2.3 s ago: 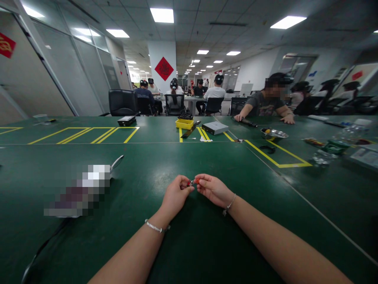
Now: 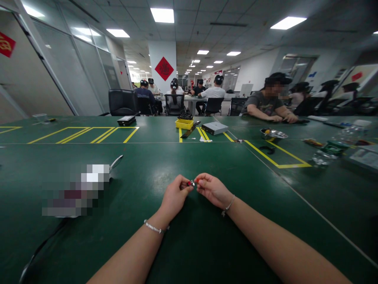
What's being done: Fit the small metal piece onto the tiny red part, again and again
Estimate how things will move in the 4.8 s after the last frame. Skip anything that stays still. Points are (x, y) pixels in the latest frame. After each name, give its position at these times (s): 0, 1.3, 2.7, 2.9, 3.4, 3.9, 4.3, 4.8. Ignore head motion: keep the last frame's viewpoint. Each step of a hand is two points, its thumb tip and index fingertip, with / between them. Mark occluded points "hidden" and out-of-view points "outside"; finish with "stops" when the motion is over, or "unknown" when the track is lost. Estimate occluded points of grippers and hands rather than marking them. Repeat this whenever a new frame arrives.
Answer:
small metal piece: (193, 184) (191, 184) (192, 182) (193, 183) (190, 184) (188, 181) (190, 186) (235, 185)
tiny red part: (197, 181) (201, 180) (197, 180) (197, 180) (193, 182) (191, 178) (192, 182) (238, 182)
right hand: (200, 182)/(199, 179) (202, 173)/(200, 183) (199, 181)/(197, 179) (200, 179)/(197, 179) (195, 183)/(194, 180) (196, 179)/(190, 178) (195, 181)/(193, 178) (291, 177)/(290, 175)

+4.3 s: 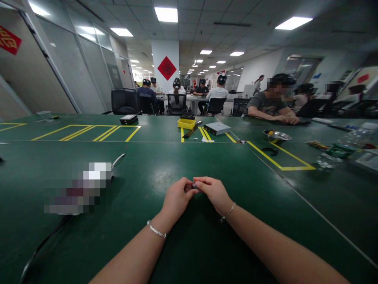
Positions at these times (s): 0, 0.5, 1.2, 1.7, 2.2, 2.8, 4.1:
small metal piece: (193, 186) (239, 186) (299, 187) (299, 187) hidden hidden hidden
tiny red part: (195, 182) (241, 183) (297, 184) (297, 184) hidden hidden hidden
left hand: (196, 191)/(193, 186) (192, 186)/(191, 181) (190, 187)/(189, 176) (191, 193)/(192, 176) (188, 191)/(191, 178) (193, 193)/(195, 186) (194, 192)/(198, 191)
right hand: (197, 181)/(195, 178) (295, 180)/(294, 177) (236, 170)/(235, 166) (242, 169)/(242, 164) (292, 182)/(300, 182) (266, 171)/(264, 172) (285, 181)/(284, 182)

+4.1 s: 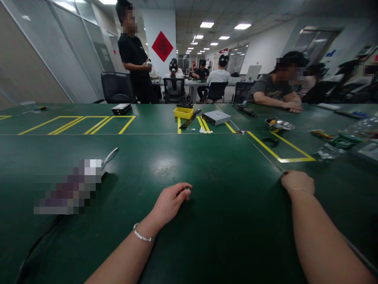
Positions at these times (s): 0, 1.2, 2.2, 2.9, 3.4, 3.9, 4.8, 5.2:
small metal piece: hidden (187, 190) (186, 193) (188, 194) (188, 193) (228, 191) (302, 188) (302, 188)
tiny red part: hidden (193, 192) (190, 192) (188, 191) (187, 192) (230, 189) (296, 186) (296, 186)
left hand: (188, 190)/(192, 187) (187, 194)/(192, 186) (183, 190)/(186, 200) (188, 196)/(187, 193) (189, 195)/(187, 194) (186, 192)/(186, 183) (182, 193)/(185, 179) (182, 196)/(186, 179)
right hand: (283, 174)/(282, 174) (198, 189)/(197, 186) (195, 192)/(195, 187) (195, 191)/(190, 187) (194, 194)/(190, 188) unknown

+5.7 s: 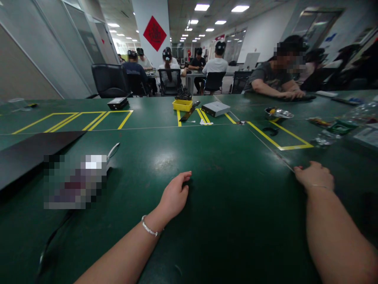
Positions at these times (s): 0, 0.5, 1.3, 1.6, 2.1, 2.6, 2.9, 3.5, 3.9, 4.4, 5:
tiny red part: (298, 170) (298, 170) (298, 170) (277, 172) (239, 175) (200, 178) (201, 177) (203, 179) (200, 179) (199, 179) (193, 177)
left hand: (186, 187)/(191, 173) (189, 187)/(193, 175) (194, 186)/(195, 181) (190, 183)/(193, 173) (189, 181)/(193, 175) (189, 181)/(193, 174) (190, 180)/(194, 175) (191, 182)/(193, 177) (190, 180)/(192, 187) (194, 185)/(194, 181) (191, 182)/(191, 180)
right hand: (297, 165)/(310, 165) (294, 167)/(294, 167) (208, 175)/(205, 168) (282, 160)/(286, 154) (267, 160)/(265, 159) (201, 179)/(200, 173) (204, 176)/(201, 173) (204, 173)/(202, 178) (202, 177)/(200, 176) (198, 178)/(199, 177) (202, 176)/(195, 178)

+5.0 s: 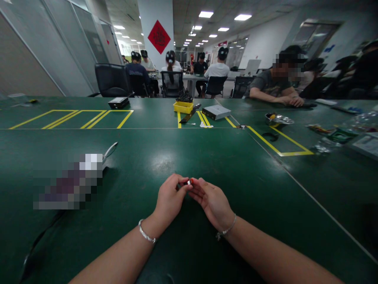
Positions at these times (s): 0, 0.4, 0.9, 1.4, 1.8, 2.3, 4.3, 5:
small metal piece: (188, 183) (213, 169) (292, 174) (300, 176) (313, 181) hidden (185, 178) (182, 175)
tiny red part: (191, 181) (216, 168) (246, 172) (280, 175) (311, 179) hidden hidden hidden
left hand: (189, 185)/(189, 183) (192, 189)/(191, 179) (181, 189)/(189, 180) (181, 189)/(189, 179) (189, 190)/(190, 170) (190, 190)/(188, 170) (185, 177)/(186, 174) (177, 173)/(186, 178)
right hand: (200, 179)/(193, 181) (220, 167)/(219, 166) (298, 174)/(297, 175) unknown

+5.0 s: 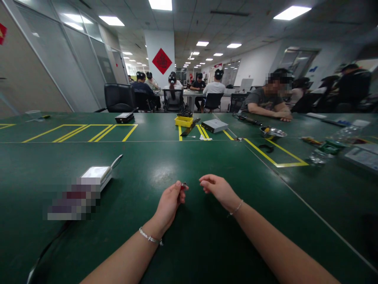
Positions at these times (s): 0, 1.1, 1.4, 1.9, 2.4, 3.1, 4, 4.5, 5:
tiny red part: hidden hidden hidden (194, 188) (189, 188) (189, 189) (191, 189) (273, 164) hidden
left hand: (180, 183)/(188, 188) (179, 183)/(188, 192) (186, 187)/(189, 189) (190, 196)/(188, 191) (188, 194)/(188, 193) (187, 195)/(187, 194) stops
right hand: (202, 182)/(200, 181) (196, 188)/(195, 188) (198, 187)/(196, 185) (198, 189)/(195, 186) (192, 191)/(187, 186) (190, 195)/(187, 185) (191, 193)/(187, 186) (269, 166)/(268, 164) unknown

